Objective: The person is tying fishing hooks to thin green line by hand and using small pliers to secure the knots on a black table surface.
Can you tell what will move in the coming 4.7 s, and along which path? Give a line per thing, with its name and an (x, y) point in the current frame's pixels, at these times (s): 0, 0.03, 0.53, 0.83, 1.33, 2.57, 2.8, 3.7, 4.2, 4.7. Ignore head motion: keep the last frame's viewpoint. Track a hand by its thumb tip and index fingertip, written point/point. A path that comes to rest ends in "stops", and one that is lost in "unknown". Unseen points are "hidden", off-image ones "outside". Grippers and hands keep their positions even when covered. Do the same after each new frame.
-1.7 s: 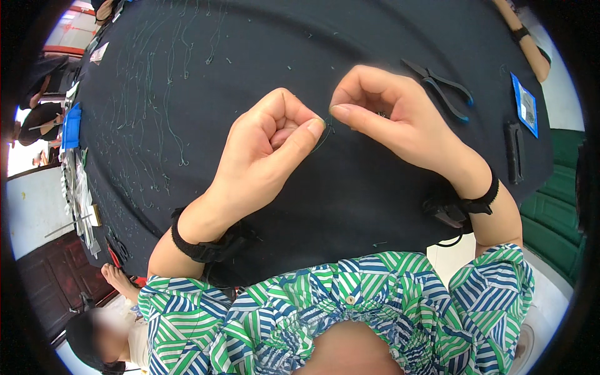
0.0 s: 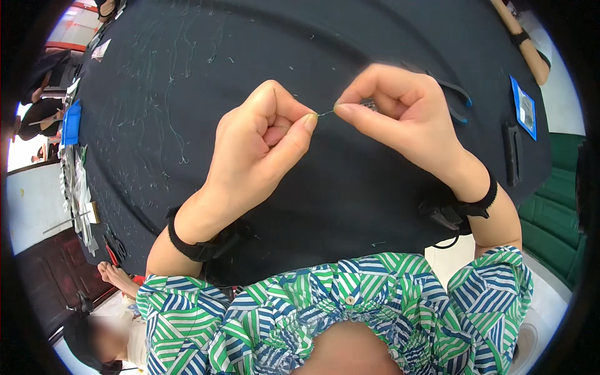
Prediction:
left hand: (308, 122)/(296, 125) (306, 122)/(295, 124) (308, 118)/(296, 121) (311, 124)/(303, 126) (315, 129)/(302, 132) (318, 127)/(312, 126) (316, 125)/(309, 126) (306, 116)/(298, 118) (310, 123)/(298, 124) (316, 130)/(304, 131)
right hand: (348, 115)/(350, 109) (348, 116)/(351, 110) (344, 128)/(340, 108) (340, 137)/(337, 112) (345, 126)/(349, 117) (348, 124)/(353, 121) (348, 124)/(353, 119) (335, 129)/(340, 117) (341, 132)/(348, 120) (327, 119)/(330, 123)

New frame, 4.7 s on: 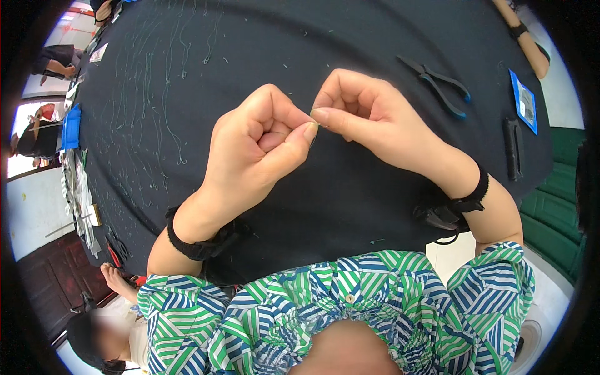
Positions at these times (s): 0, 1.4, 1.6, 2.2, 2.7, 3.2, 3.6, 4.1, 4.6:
green fishing line with small hook: (316, 121) (321, 117) (315, 117) (314, 127) (321, 118) (328, 127) (318, 114) (322, 124) (312, 113)
left hand: (308, 129)/(295, 130) (305, 126)/(297, 126) (304, 120)/(293, 123) (308, 131)/(298, 130) (306, 124)/(298, 123) (315, 137)/(306, 133) (304, 121)/(297, 120) (309, 129)/(304, 125) (296, 111)/(292, 112)
right hand: (318, 118)/(322, 122) (327, 116)/(333, 117) (330, 132)/(338, 130) (337, 131)/(339, 122) (329, 125)/(335, 126) (330, 123)/(335, 110) (329, 124)/(335, 121) (335, 124)/(336, 113) (336, 134)/(347, 129)

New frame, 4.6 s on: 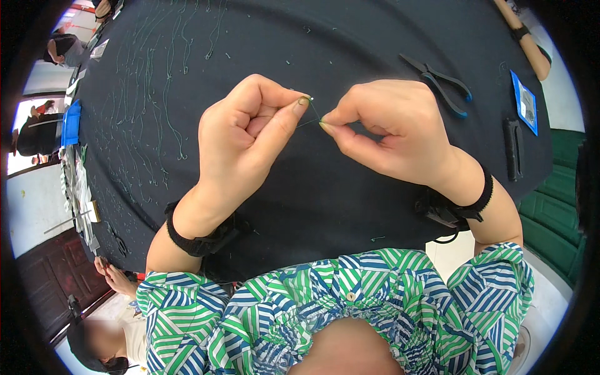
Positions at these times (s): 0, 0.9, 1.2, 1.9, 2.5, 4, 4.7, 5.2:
green fishing line with small hook: (314, 109) (315, 110) (328, 118) (318, 109) (309, 105) (304, 97) (307, 102) (307, 102)
left hand: (298, 107)/(294, 107) (304, 113)/(299, 110) (309, 126)/(308, 118) (302, 116)/(301, 108) (296, 102)/(302, 97) (287, 92)/(294, 93) (293, 96)/(298, 93) (293, 95)/(298, 95)
right hand: (338, 130)/(349, 125) (340, 137)/(343, 130) (339, 117)/(341, 105) (334, 133)/(338, 128) (330, 118)/(327, 110) (336, 110)/(333, 79) (318, 116)/(305, 113) (318, 118)/(315, 116)

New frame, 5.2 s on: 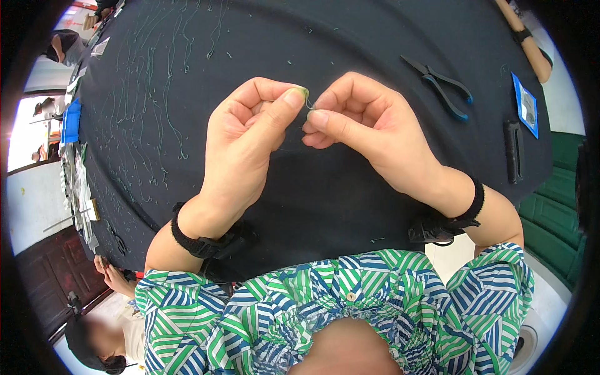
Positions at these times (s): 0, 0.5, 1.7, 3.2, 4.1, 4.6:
green fishing line with small hook: (308, 103) (307, 104) (311, 106) (315, 103) (321, 108) (331, 122)
left hand: (294, 96)/(299, 95) (294, 96)/(299, 96) (297, 98)/(305, 99) (300, 110)/(298, 107) (304, 116)/(305, 110) (307, 130)/(303, 126)
right hand: (319, 119)/(316, 117) (315, 122)/(311, 122) (317, 131)/(322, 127) (320, 121)/(326, 126) (329, 129)/(334, 123) (334, 101)/(333, 96)

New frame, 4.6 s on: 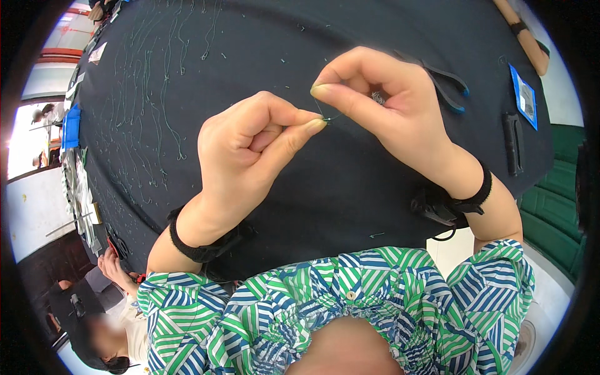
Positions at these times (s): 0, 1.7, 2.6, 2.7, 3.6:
green fishing line with small hook: (325, 117) (264, 90) (273, 87) (274, 88) (271, 63)
black pliers with blue-tipped handles: (442, 80) (426, 75) (324, 92) (325, 93) (397, 38)
left hand: (302, 126)/(298, 122) (249, 85)/(258, 93) (264, 92)/(258, 94) (266, 93)/(259, 94) (253, 81)/(248, 88)
right hand: (327, 96)/(326, 91) (442, 97)/(452, 84) (379, 140)/(392, 115) (379, 140)/(392, 117) (418, 69)/(428, 58)

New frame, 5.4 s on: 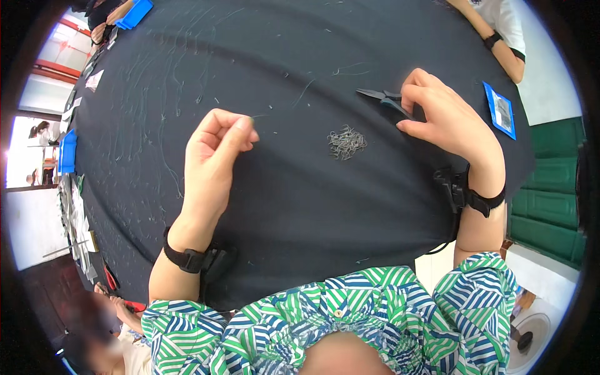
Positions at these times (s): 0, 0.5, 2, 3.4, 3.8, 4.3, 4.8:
green fishing line with small hook: (258, 117) (300, 151) (307, 161) (362, 79) (393, 82) (408, 107) (399, 103)
left hand: (241, 120)/(245, 128) (287, 157)/(287, 151) (295, 169)/(292, 167) (302, 122)/(301, 122) (336, 113)/(340, 113) (360, 133)/(360, 136) (333, 116)/(332, 120)
right hand: (410, 124)/(419, 110) (329, 158)/(322, 136) (322, 165)/(324, 162) (438, 53)/(438, 49) (460, 61)/(465, 57) (446, 96)/(466, 83) (492, 121)/(496, 93)

